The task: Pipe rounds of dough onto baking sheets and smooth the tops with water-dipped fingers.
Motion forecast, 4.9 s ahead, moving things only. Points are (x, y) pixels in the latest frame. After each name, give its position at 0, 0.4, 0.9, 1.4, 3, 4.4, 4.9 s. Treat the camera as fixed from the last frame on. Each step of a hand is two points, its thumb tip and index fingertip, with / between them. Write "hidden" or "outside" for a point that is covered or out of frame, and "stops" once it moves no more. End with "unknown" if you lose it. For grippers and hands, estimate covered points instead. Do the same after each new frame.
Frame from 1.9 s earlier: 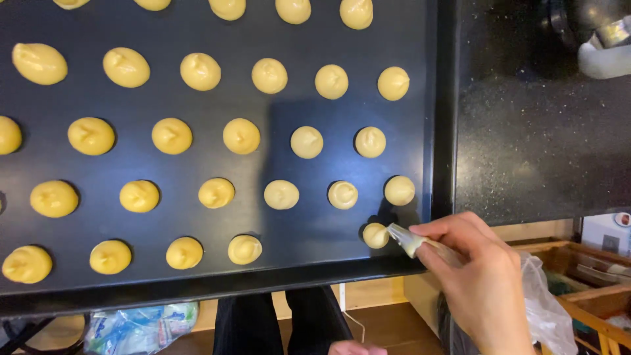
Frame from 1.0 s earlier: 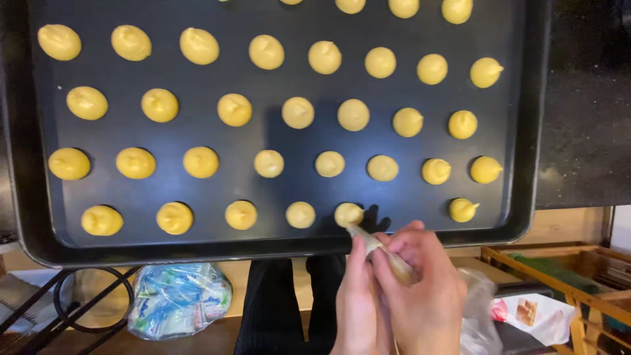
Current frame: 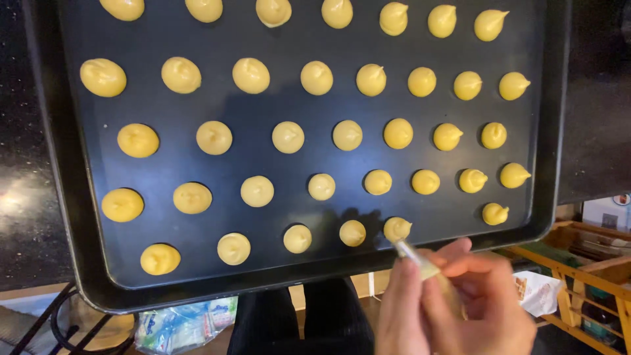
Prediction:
clear piping bag of yellow dough with metal tip: (441, 286) (432, 302) (428, 312) (399, 238) (374, 218) (488, 253) outside
left hand: (394, 264)/(429, 261) (403, 258)/(434, 259) (366, 254)/(423, 228) (339, 206)/(375, 205) (341, 216)/(372, 202) unknown
right hand: (424, 272)/(447, 268) (434, 339)/(428, 291) (403, 302)/(435, 254) (384, 237)/(401, 231) (342, 216)/(359, 199) (454, 263)/(455, 241) outside

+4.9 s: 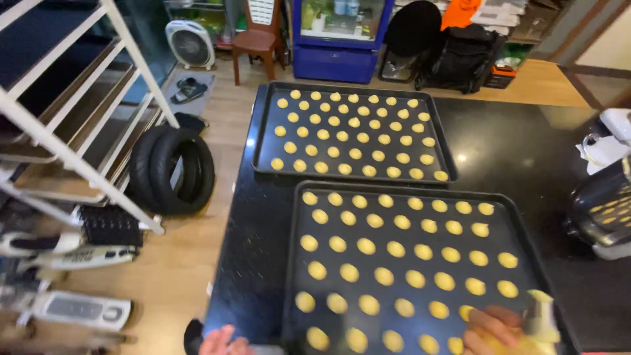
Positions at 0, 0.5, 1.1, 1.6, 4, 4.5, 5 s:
clear piping bag of yellow dough with metal tip: (527, 337) (217, 172) (231, 69) (293, 22) outside outside outside
right hand: (538, 307)/(515, 328) (243, 160)/(231, 156) (232, 65)/(231, 68) (288, 14)/(288, 19) outside outside outside

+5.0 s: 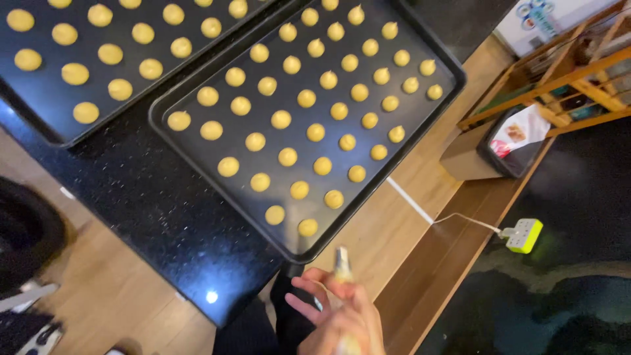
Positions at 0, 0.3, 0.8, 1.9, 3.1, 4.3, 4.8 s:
clear piping bag of yellow dough with metal tip: (344, 301) (408, 292) (342, 249) (296, 247) (297, 249) (291, 212) (318, 211)
left hand: (360, 330)/(359, 330) (397, 293)/(399, 284) (297, 280)/(308, 261) (276, 234)/(299, 237) (272, 230)/(301, 232) (273, 283)/(294, 284) (237, 287)/(258, 290)
right hand: (346, 291)/(334, 283) (414, 275)/(381, 261) (344, 247)/(335, 251) (286, 241)/(300, 239) (289, 248)/(297, 244) (284, 215)/(287, 208) (312, 215)/(312, 204)

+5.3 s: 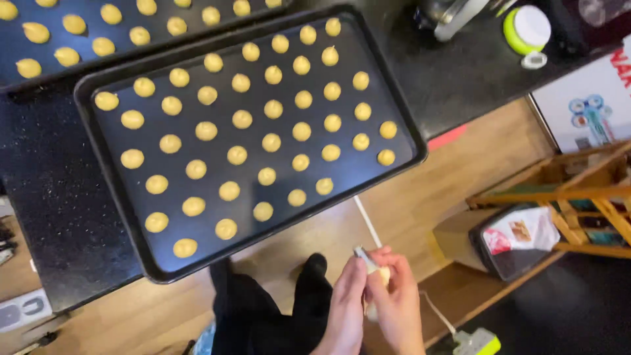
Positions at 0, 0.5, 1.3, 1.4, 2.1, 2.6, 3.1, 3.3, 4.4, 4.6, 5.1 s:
clear piping bag of yellow dough with metal tip: (380, 278) (364, 232) (330, 216) (338, 217) (330, 195) (292, 178) (287, 179) (287, 177) (293, 158) (294, 168) (306, 172)
left hand: (353, 259)/(376, 253) (349, 224)/(365, 226) (310, 204)/(328, 208) (315, 204)/(331, 209) (304, 192)/(324, 195) (275, 178)/(292, 178) (268, 178)/(290, 168) (265, 175)/(290, 162) (269, 249)/(284, 237) (279, 255)/(291, 244) (265, 269)/(278, 263)
right hand: (366, 271)/(372, 261) (366, 238)/(367, 229) (326, 216)/(331, 210) (328, 217)/(339, 206) (316, 197)/(324, 183) (279, 174)/(292, 165) (277, 180)/(280, 167) (275, 180)/(277, 169) (286, 163)/(287, 154) (287, 173)/(290, 163) (294, 174)/(298, 162)

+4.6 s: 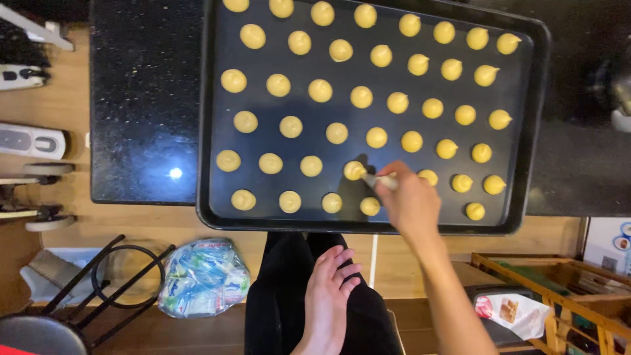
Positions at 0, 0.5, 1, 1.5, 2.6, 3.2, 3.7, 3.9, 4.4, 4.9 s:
clear piping bag of yellow dough with metal tip: (387, 182) (402, 204) (386, 209) (368, 222) (373, 209) (378, 213) (371, 206) (373, 192) (394, 178) (365, 198)
left hand: (328, 259)/(341, 251) (306, 261)/(319, 261) (357, 192)/(382, 191) (349, 180)/(366, 191) (348, 182)/(373, 187) (352, 180)/(368, 189) (346, 179)/(370, 183) (337, 192)/(368, 192) (283, 243)/(300, 244) (279, 254)/(292, 254)
right hand: (378, 185)/(385, 174) (400, 201)/(409, 190) (383, 196)/(388, 197) (360, 209)/(363, 198) (359, 187)/(369, 179) (362, 189)/(382, 186) (353, 181)/(370, 178) (358, 174)/(371, 168) (376, 161)/(388, 157) (360, 192)/(374, 190)

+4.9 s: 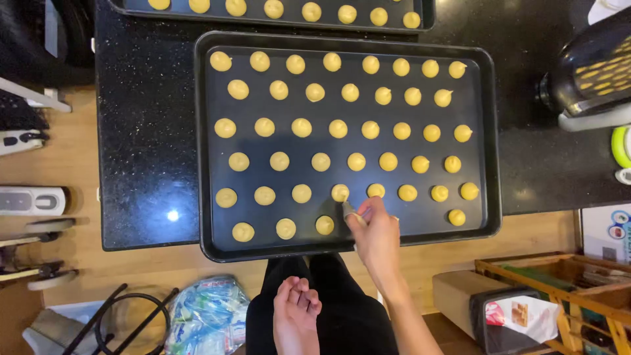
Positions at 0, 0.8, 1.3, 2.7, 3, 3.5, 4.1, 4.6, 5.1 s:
clear piping bag of yellow dough with metal tip: (359, 220) outside (616, 79) (616, 79) (616, 79) hidden hidden hidden hidden
white plastic water scoop with handle: hidden outside outside outside outside (494, 292) (205, 179) (129, 153) (115, 125)
right hand: (351, 215)/(363, 212) outside outside outside outside (555, 274)/(513, 226) (272, 87)/(255, 65) (220, 76)/(224, 46) (255, 67)/(265, 42)

